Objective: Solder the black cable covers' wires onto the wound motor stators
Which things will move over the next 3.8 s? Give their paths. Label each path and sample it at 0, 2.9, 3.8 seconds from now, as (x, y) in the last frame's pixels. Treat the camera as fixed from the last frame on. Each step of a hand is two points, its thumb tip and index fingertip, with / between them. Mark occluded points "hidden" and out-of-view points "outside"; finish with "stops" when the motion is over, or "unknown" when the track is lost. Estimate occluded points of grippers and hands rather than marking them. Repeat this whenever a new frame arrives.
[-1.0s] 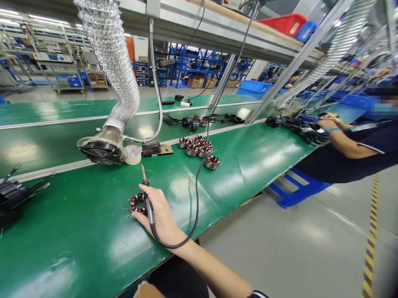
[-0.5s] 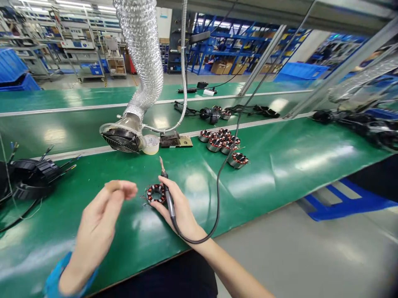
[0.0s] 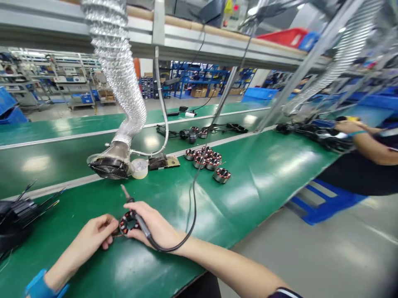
grey corded soldering iron: (142, 223) hidden (133, 225)
copper-wound motor stator: (129, 223) (118, 226) (118, 229)
left hand: (124, 219)/(119, 231) (142, 212)/(142, 207) (40, 277)/(52, 273)

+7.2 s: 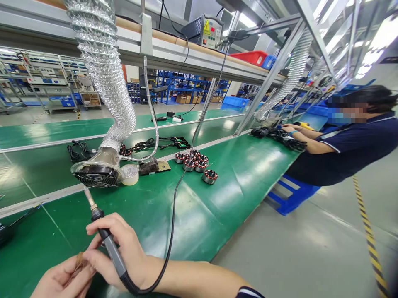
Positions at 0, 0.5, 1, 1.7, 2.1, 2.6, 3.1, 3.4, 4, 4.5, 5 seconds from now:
grey corded soldering iron: (111, 247) (107, 252) (113, 243) (140, 220) (138, 221) (140, 213) (138, 216) (140, 216) (125, 232) (103, 241) (107, 246)
thin silver solder wire: hidden hidden hidden (34, 192) (39, 192) (39, 193) (40, 195) (41, 195) (40, 194) (47, 200) (45, 201)
right hand: (84, 258)/(84, 231) (82, 262)/(80, 234) (95, 250)/(90, 227) (118, 217)/(110, 228) (114, 220)/(107, 232) (119, 210)/(114, 223) (116, 213)/(111, 225) (119, 212)/(114, 223) (105, 225)/(97, 227) (95, 236)/(76, 228) (97, 240)/(81, 233)

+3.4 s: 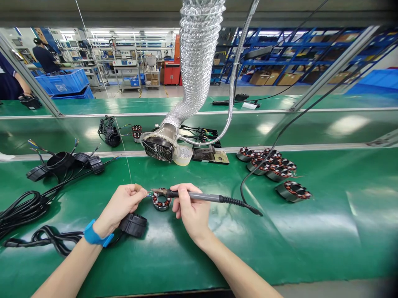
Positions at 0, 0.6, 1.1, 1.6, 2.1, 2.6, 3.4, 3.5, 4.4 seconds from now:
grey corded soldering iron: (199, 196) (182, 204) (161, 201) (163, 207) (203, 201) (199, 205) (205, 203) (205, 203) (163, 207)
black cover with cable: (133, 225) (133, 225) (135, 228) (134, 229) (133, 231) (134, 231) stops
right hand: (180, 184)/(171, 191) (166, 190)/(159, 188) (155, 194)/(144, 182) (156, 198)/(146, 187) (180, 189)/(174, 195) (175, 194)/(169, 200) (181, 191)/(174, 196) (181, 191)/(174, 196) (157, 199)/(146, 185)

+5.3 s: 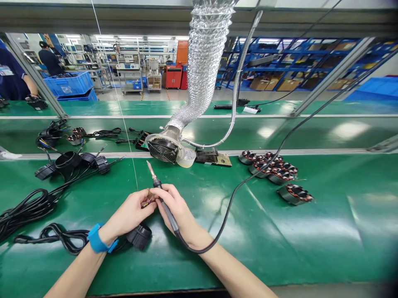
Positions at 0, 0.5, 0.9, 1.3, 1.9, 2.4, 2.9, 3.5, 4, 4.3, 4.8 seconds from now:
grey corded soldering iron: (167, 209) (168, 213) (171, 216) (179, 210) (200, 223) (213, 237) (214, 221) (216, 226) (219, 226) (221, 227) (215, 242)
copper-wound motor stator: (151, 199) (157, 200) (161, 200) (165, 200) stops
black cover with cable: (139, 237) (139, 238) (139, 238) (142, 233) (150, 231) (152, 224) (153, 223) (154, 223) (154, 223) (154, 224) (153, 228)
left hand: (161, 203)/(163, 201) (161, 202)/(156, 207) (161, 199)/(153, 206) (161, 200)/(153, 206) (162, 201)/(156, 208) (163, 203)/(156, 207) stops
right hand: (162, 202)/(149, 189) (166, 206)/(153, 192) (165, 208)/(154, 195) (164, 206)/(164, 187) (180, 206)/(178, 196) (191, 218)/(184, 220) (194, 205)/(186, 213) (194, 209)/(184, 215) (200, 208)/(189, 213) (200, 209)/(190, 212) (195, 217)/(186, 217)

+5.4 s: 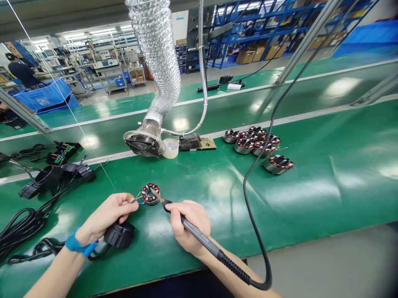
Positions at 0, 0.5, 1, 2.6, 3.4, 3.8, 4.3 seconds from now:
grey corded soldering iron: (195, 231) (197, 234) (194, 234) (223, 219) (276, 179) (206, 211) (170, 209)
copper-wound motor stator: (150, 194) (150, 194) (150, 194) (150, 194) (151, 169) (145, 170) (145, 170)
black cover with cable: (119, 235) (126, 234) (125, 230) (134, 221) (114, 179) (112, 182) (112, 182)
copper-wound motor stator: (278, 164) (278, 164) (278, 164) (278, 164) (225, 184) (192, 196) (162, 202)
thin silver solder wire: (101, 164) (101, 162) (99, 162) hidden hidden (83, 174) (93, 168)
right hand: (174, 208)/(165, 210) (176, 209)/(168, 210) (173, 211)/(167, 211) (206, 192)/(199, 177) (268, 170)/(265, 160) (197, 204)/(187, 198) (157, 211)/(161, 196)

